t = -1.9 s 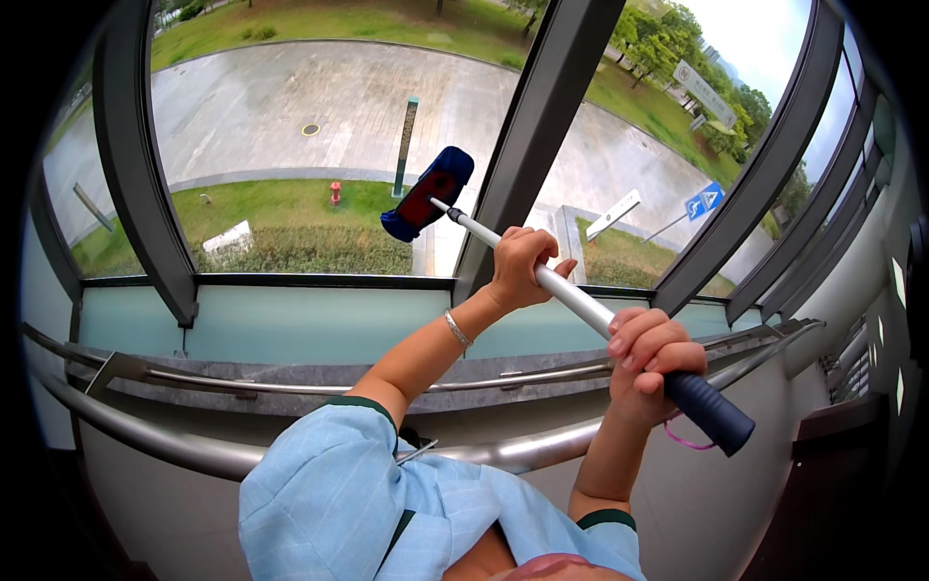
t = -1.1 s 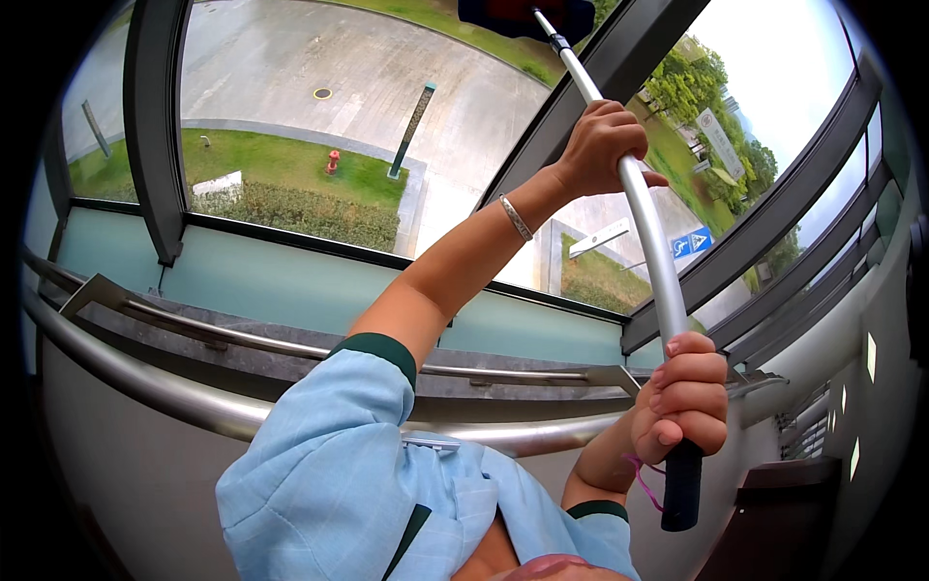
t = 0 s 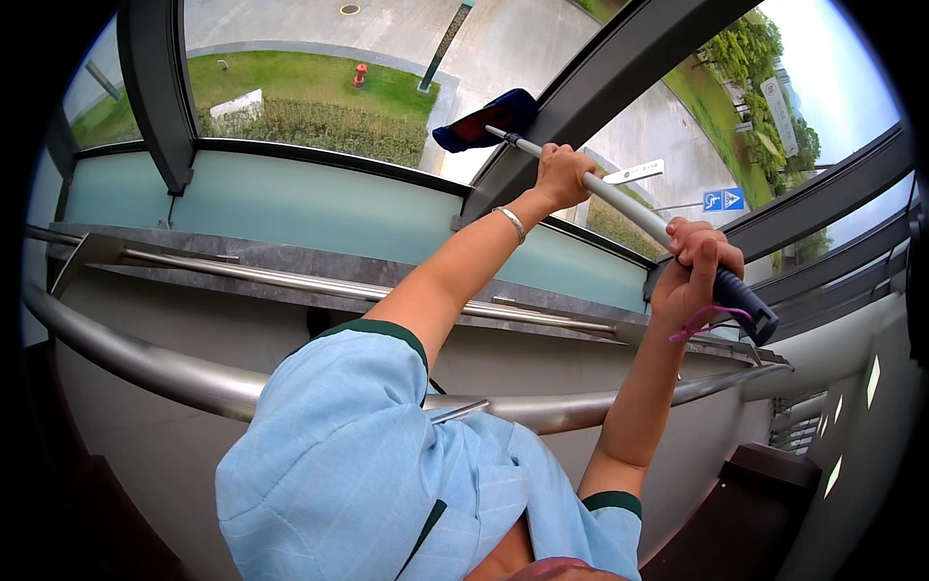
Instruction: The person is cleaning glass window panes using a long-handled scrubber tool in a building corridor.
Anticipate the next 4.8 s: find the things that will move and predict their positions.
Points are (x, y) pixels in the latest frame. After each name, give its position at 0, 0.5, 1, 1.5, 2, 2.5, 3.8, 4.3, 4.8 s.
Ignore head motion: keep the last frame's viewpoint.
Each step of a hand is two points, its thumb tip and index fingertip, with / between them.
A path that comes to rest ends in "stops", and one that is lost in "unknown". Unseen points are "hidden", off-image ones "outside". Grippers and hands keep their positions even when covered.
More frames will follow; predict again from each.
long-handled window scrubber with blue pad: (572, 171) (546, 169) (708, 65) outside (652, 12) (552, 46) outside (404, 37) (404, 52)
left hand: (601, 176)/(585, 182) (575, 178)/(558, 178) (769, 156)/(743, 133) (713, 57)/(698, 39) (703, 75)/(674, 52) (621, 91)/(594, 82) (567, 7)/outside (493, 54)/(474, 51) (475, 66)/(465, 59)
right hand: (712, 243)/(698, 255) (663, 251)/(671, 238) (757, 572)/(796, 536) (792, 496)/(800, 438) (786, 507)/(789, 463) (772, 523)/(768, 465) outside/(641, 535) outside/(661, 461) (623, 507)/(651, 404)

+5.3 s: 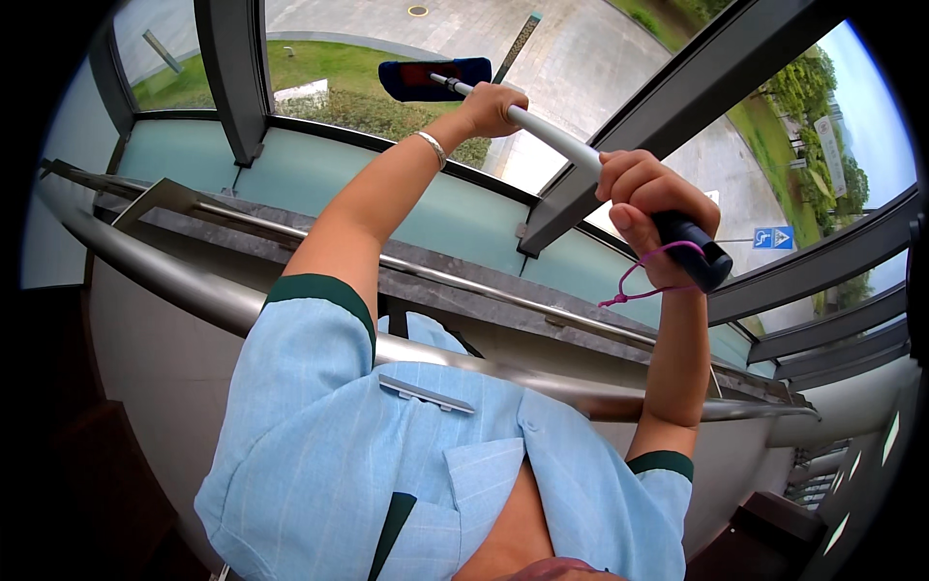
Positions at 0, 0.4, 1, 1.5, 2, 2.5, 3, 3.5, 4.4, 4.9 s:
long-handled window scrubber with blue pad: (505, 109) (522, 113) (641, 150) (518, 168) (625, 148) (659, 160) (610, 179) (586, 177) (658, 184) (611, 158)
left hand: (520, 121)/(517, 116) (533, 126)/(539, 120) (658, 166)/(659, 162) (528, 180)/(528, 170) (641, 171)/(649, 161) (647, 171)/(660, 165) (604, 180)/(609, 168) (587, 182)/(587, 158) (631, 175)/(628, 158) (608, 154)/(592, 155)
right hand: (604, 209)/(630, 219) (637, 201)/(661, 207) (816, 326)/(796, 321) (554, 211)/(569, 198) (785, 386)/(786, 323) (773, 324)/(776, 315) (648, 196)/(654, 197) (618, 181)/(627, 182) (732, 209)/(741, 214) (666, 201)/(693, 175)

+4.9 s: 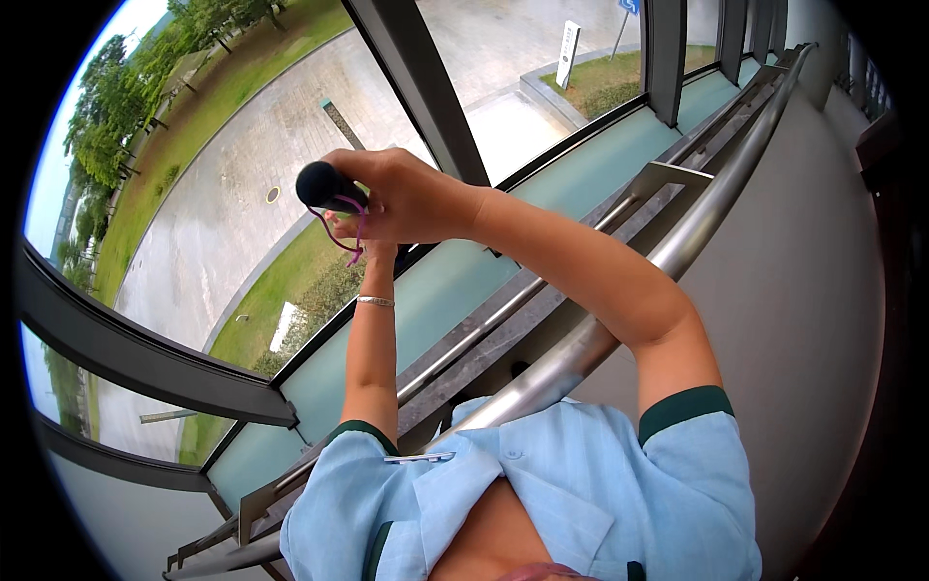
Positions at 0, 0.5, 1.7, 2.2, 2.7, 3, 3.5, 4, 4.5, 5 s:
long-handled window scrubber with blue pad: (348, 211) (225, 251) (501, 61) outside outside outside outside (675, 1) outside outside
right hand: (343, 226)/(319, 189) (361, 192)/(399, 211) outside outside outside outside outside outside outside outside

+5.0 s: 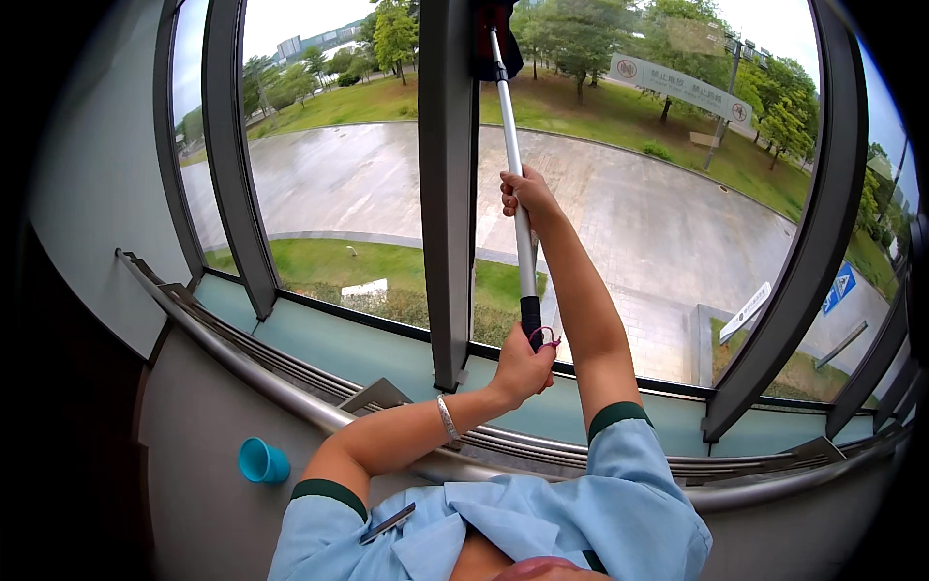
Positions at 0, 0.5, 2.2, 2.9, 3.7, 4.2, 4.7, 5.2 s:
long-handled window scrubber with blue pad: (518, 189) (555, 200) (430, 223) (454, 236) (460, 255) (415, 170) (416, 205) (451, 282)
left hand: (556, 348)/(542, 338) (568, 371)/(558, 355) (390, 450)/(398, 412) (309, 383)/(315, 338) (303, 365)/(272, 362) (327, 358)/(300, 336) (269, 391)/(268, 337) (328, 423)/(347, 371)
right hand: (502, 174)/(508, 177) (548, 183)/(548, 186) (428, 195)/(435, 195) (464, 204)/(465, 219) (455, 233)/(448, 235) (419, 130)/(410, 141) (408, 175)/(403, 183) (432, 261)/(433, 273)

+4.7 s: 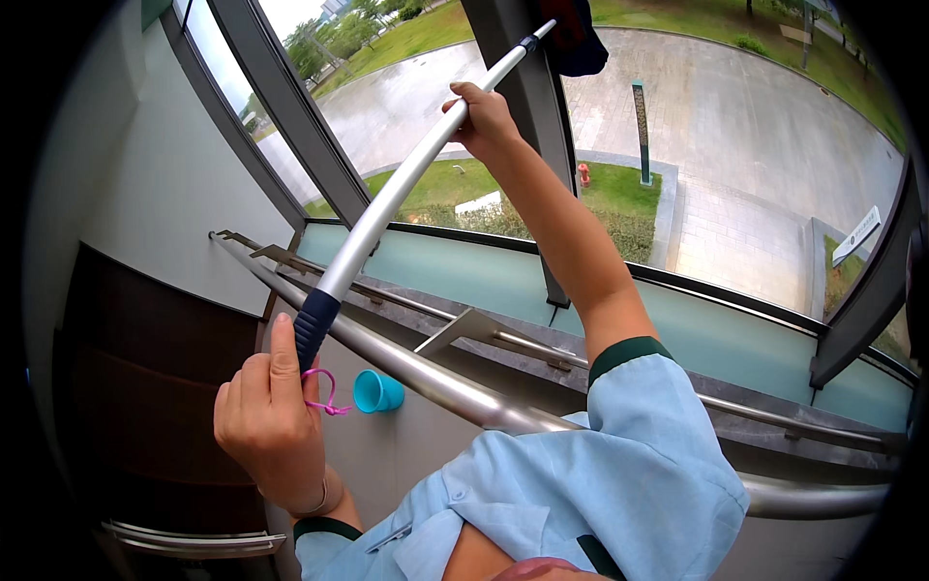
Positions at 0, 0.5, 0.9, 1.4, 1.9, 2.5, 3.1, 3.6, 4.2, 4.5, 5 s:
long-handled window scrubber with blue pad: (456, 116) (522, 199) (533, 202) (549, 217) (544, 212) (542, 210) (545, 218) (551, 227) (560, 243) (566, 253) (576, 268)
left hand: (305, 362)/(282, 315) (366, 391)/(374, 337) (386, 381)/(402, 322) (423, 326)/(439, 285) (425, 293)/(440, 256) (434, 279)/(443, 243) (451, 275)/(456, 247) (483, 278)/(478, 260) (509, 298)/(506, 286) (529, 303)/(527, 296) (551, 317)/(550, 306)
right hand: (454, 85)/(454, 94) (510, 174)/(513, 187) (520, 176)/(524, 189) (533, 196)/(535, 210) (535, 193)/(537, 205) (535, 192)/(538, 203) (540, 201)/(541, 212) (544, 211)/(546, 221) (550, 230)/(555, 241) (557, 240)/(562, 249) (569, 250)/(570, 260)

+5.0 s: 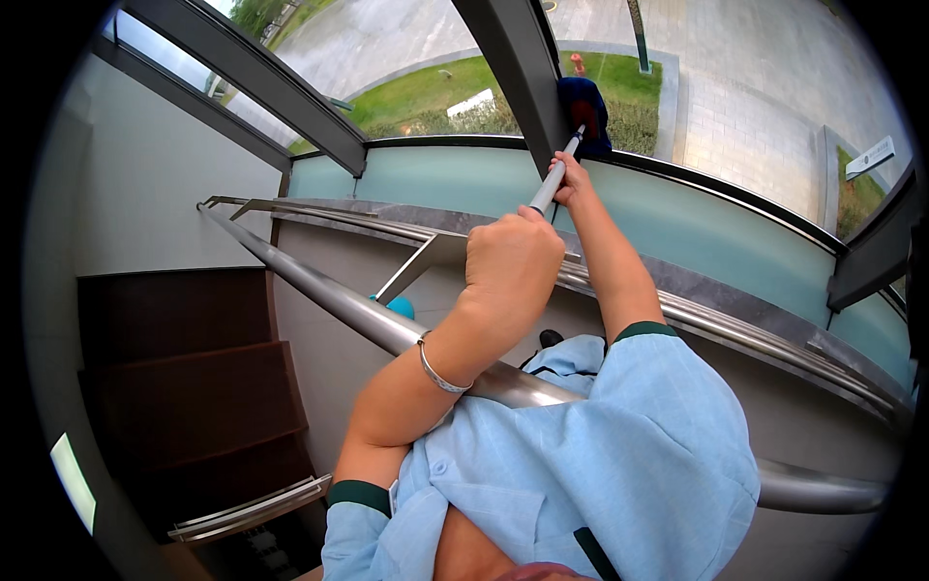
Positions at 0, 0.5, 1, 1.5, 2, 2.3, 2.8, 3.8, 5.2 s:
long-handled window scrubber with blue pad: (559, 170) (588, 174) (579, 145) (497, 66) outside outside (499, 73) (632, 154) (595, 54)
left hand: (521, 241)/(518, 228) (509, 218)/(500, 213) (412, 250)/(421, 207) (340, 349)/(318, 312) (423, 187)/(387, 134) (378, 242)/(350, 185) (322, 304)/(311, 246) (447, 285)/(477, 214) (412, 359)/(403, 311)
right hand: (555, 148)/(557, 159) (590, 157)/(599, 169) (596, 132)/(586, 143) (504, 68)/(491, 83) outside outside (504, 59)/(511, 65) (613, 135)/(613, 144) (587, 30)/(565, 43)

